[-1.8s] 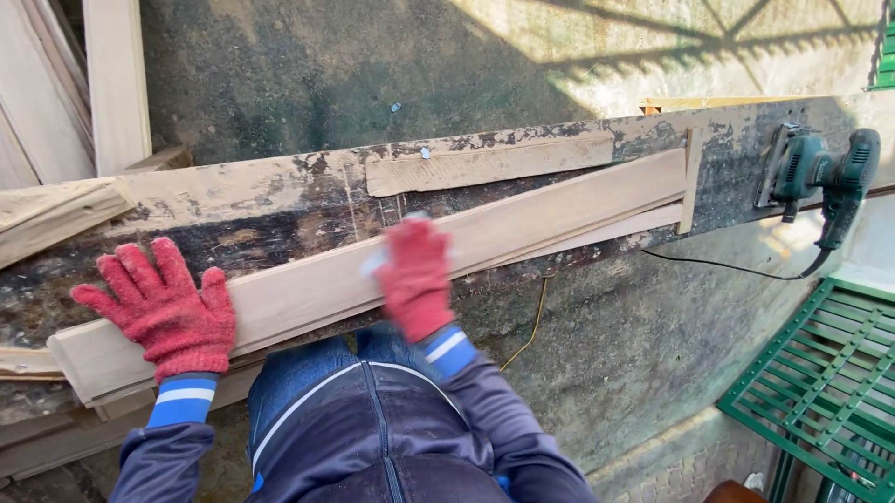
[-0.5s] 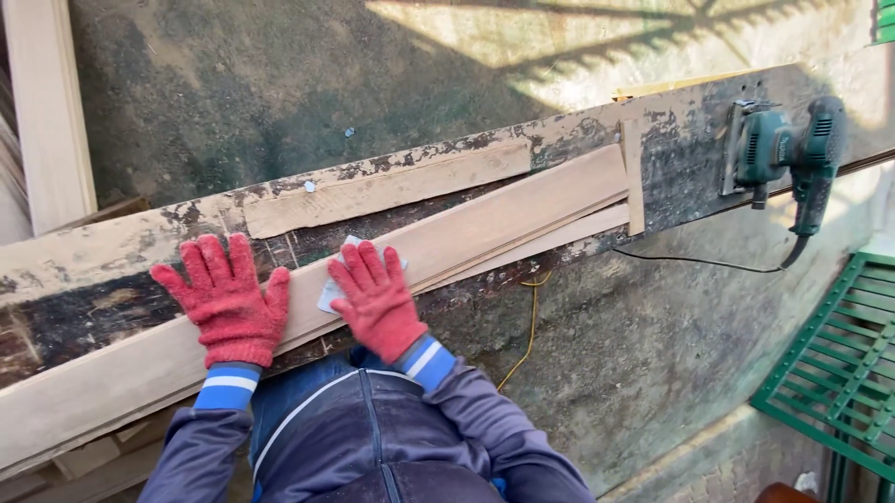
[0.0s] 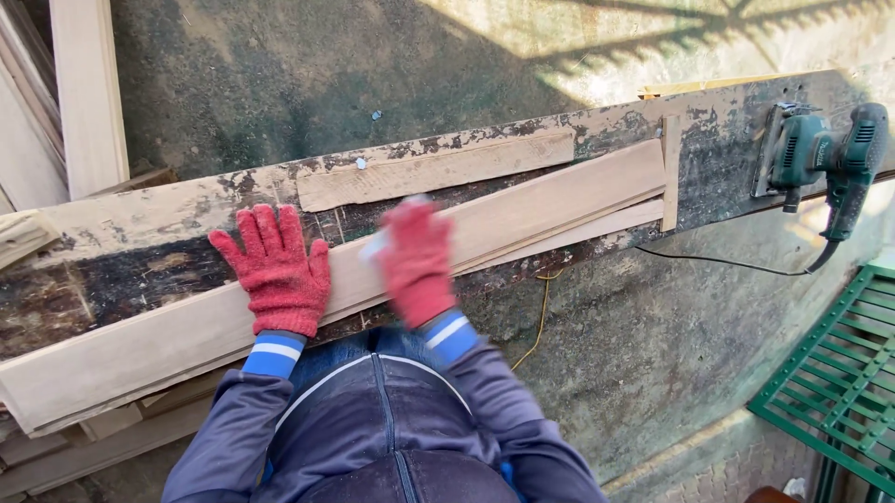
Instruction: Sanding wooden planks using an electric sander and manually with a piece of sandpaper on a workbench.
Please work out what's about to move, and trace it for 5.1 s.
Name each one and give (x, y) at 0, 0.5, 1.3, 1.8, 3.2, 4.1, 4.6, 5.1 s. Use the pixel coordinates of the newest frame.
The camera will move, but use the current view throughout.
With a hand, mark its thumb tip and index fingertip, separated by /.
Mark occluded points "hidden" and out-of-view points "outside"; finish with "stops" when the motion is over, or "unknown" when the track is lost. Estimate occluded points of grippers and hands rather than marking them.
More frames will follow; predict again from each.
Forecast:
small sheet of sandpaper: (394, 235) (434, 216) (447, 251) (513, 238) (643, 179) (644, 191) (635, 176) (641, 166)
long pale wooden plank: (338, 278) (332, 272) (349, 281) (404, 274) (407, 263) (402, 258) (406, 254) (407, 262)
left hand: (326, 242)/(288, 209) (319, 233)/(279, 199) (319, 260)/(279, 220) (443, 225)/(390, 178) (441, 216)/(393, 177) (437, 211)/(389, 172) (440, 207)/(393, 169) (442, 213)/(395, 177)
right hand: (387, 243)/(386, 223) (419, 232)/(434, 195) (425, 278)/(418, 234) (485, 264)/(488, 221) (587, 197)/(614, 162) (630, 178)/(658, 145) (626, 165)/(650, 132) (631, 149)/(663, 119)

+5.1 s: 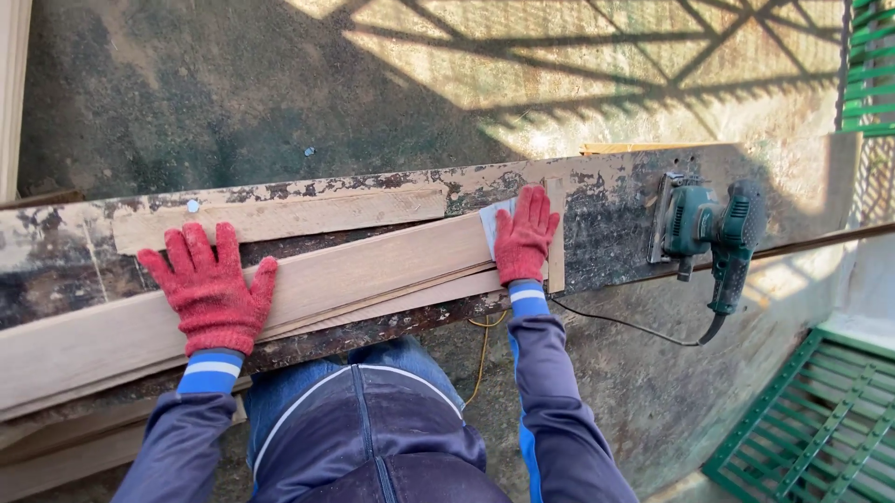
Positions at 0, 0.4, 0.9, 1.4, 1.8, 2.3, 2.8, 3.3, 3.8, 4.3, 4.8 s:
small sheet of sandpaper: (506, 228) (510, 242) (554, 275) (536, 315) stops
long pale wooden plank: (224, 309) (230, 309) (189, 305) (123, 332) (71, 408) outside outside outside outside outside outside
left hand: (274, 262)/(222, 222) (274, 266)/(226, 227) (248, 250)/(198, 220) (209, 344)/(164, 286) (196, 352)/(172, 328) (258, 442)/(269, 436) (305, 484)/(317, 470) (248, 458)/(259, 446) outside outside outside
right hand: (501, 211)/(530, 185) (505, 211)/(533, 189) (588, 247)/(591, 259) (487, 278)/(525, 238) (517, 302)/(534, 278) (549, 383)/(554, 366) (548, 401)/(544, 382) outside (283, 478)/(291, 462) (178, 429)/(214, 394) (172, 475)/(189, 440)

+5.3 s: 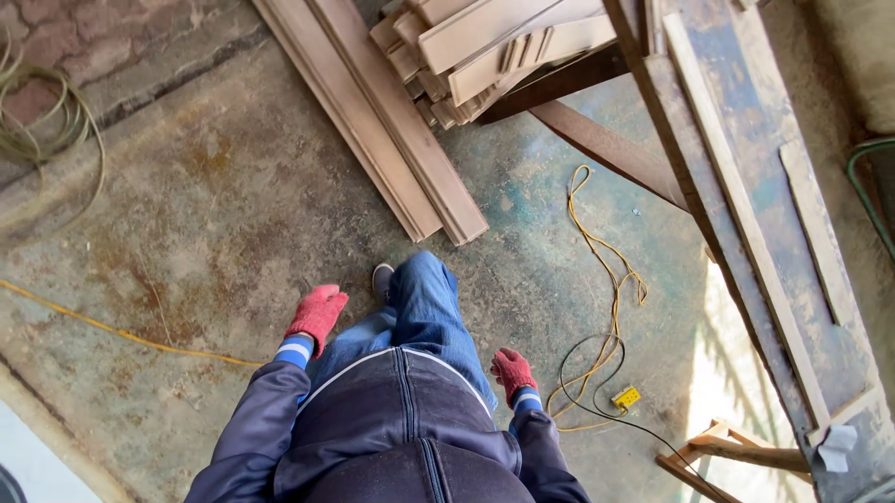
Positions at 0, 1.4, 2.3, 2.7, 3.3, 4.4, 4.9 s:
long pale wooden plank: hidden outside outside outside outside outside (753, 375)
left hand: (346, 293)/(337, 289) outside outside outside outside outside (831, 442)/(802, 424)
right hand: (494, 350)/(502, 349) outside outside outside outside outside unknown

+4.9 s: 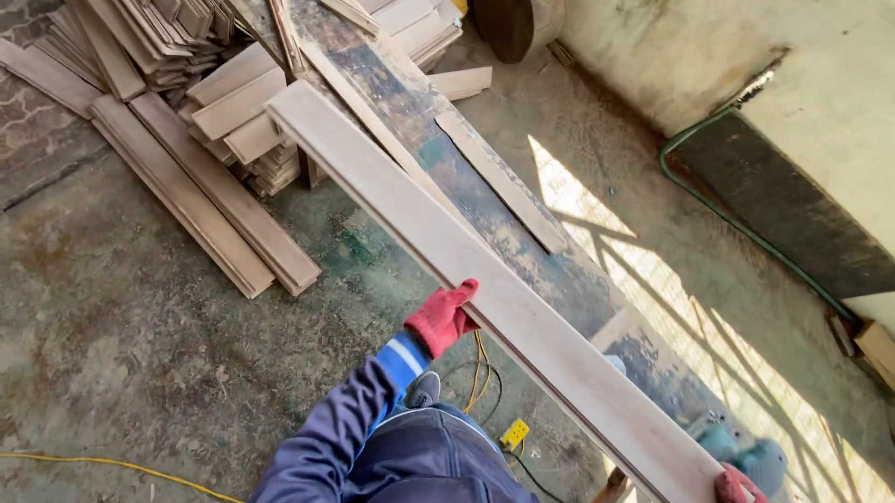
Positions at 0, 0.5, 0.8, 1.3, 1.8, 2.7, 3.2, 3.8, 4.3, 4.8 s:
long pale wooden plank: (482, 286) (478, 247) (417, 214) (421, 241) (422, 245) (429, 239) (435, 186) stops
teal electric sander: (741, 454) (741, 454) (741, 454) (741, 454) (741, 454) outside (676, 447) (588, 350) (460, 175) (452, 169)
left hand: (470, 288)/(469, 291) (469, 210)/(468, 229) (459, 196)/(455, 186) (473, 228)/(471, 193) (481, 229)/(471, 200) (499, 260)/(486, 223) (507, 284)/(500, 259) (440, 256)/(442, 254) (454, 182)/(463, 202) (469, 157)/(477, 178)

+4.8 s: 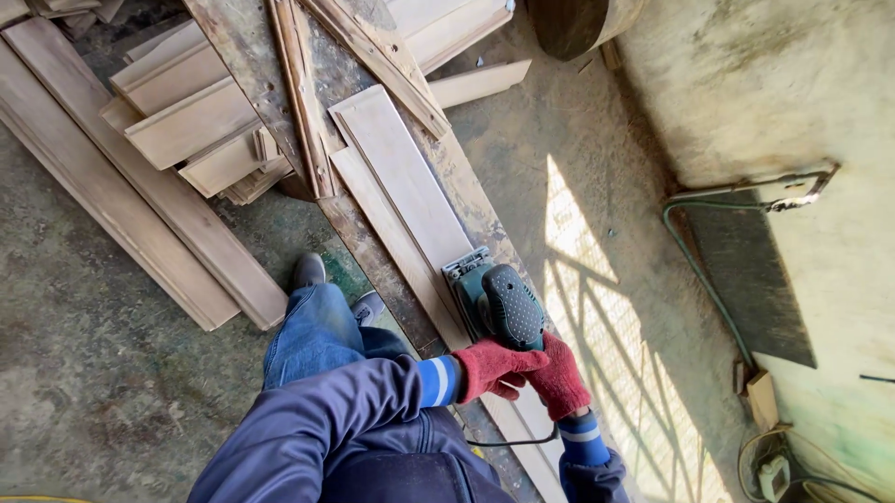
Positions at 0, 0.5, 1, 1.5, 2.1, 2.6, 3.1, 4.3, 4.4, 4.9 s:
teal electric sander: (499, 303) (480, 277) (456, 218) (421, 156) (417, 140) (430, 161) (460, 261) (446, 230) (442, 216) (422, 162)
left hand: (542, 361)/(536, 366) (535, 309)/(522, 328) (496, 238)/(489, 251) (457, 154)/(445, 172) (447, 132)/(444, 155) (460, 159)/(457, 184) (507, 272)/(499, 300) (486, 255)/(469, 271) (477, 235)/(459, 253) (452, 156)/(445, 184)
right hand: (518, 356)/(521, 351) (500, 309)/(504, 310) (454, 234)/(464, 239) (420, 174)/(434, 175) (417, 161)/(432, 159) (430, 187)/(441, 187) (467, 292)/(476, 291) (444, 259)/(460, 261) (435, 247)/(455, 248) (421, 192)/(439, 185)

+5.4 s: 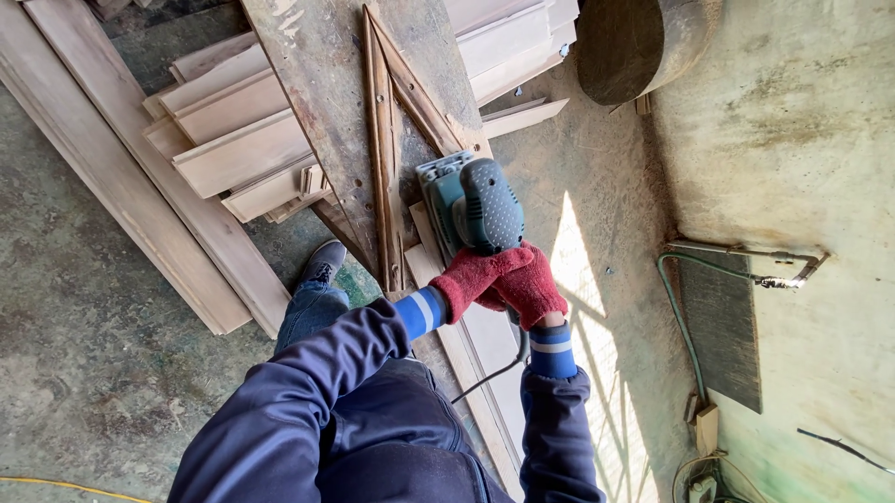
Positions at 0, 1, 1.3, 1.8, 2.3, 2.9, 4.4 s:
teal electric sander: (475, 207) (478, 230) (491, 299) (515, 375) (509, 329) (472, 223) (538, 385)
left hand: (528, 252)/(506, 255) (533, 279)/(510, 282) (543, 351)/(514, 356) (551, 441)/(530, 451) (554, 388)/(528, 396) (525, 269)/(500, 276) (562, 458)/(545, 462)
right hand: (487, 264)/(497, 254) (489, 286)/(500, 280) (495, 347)/(504, 344) (508, 429)/(517, 412) (512, 386)/(517, 381) (484, 278)/(491, 275) (529, 432)/(532, 428)

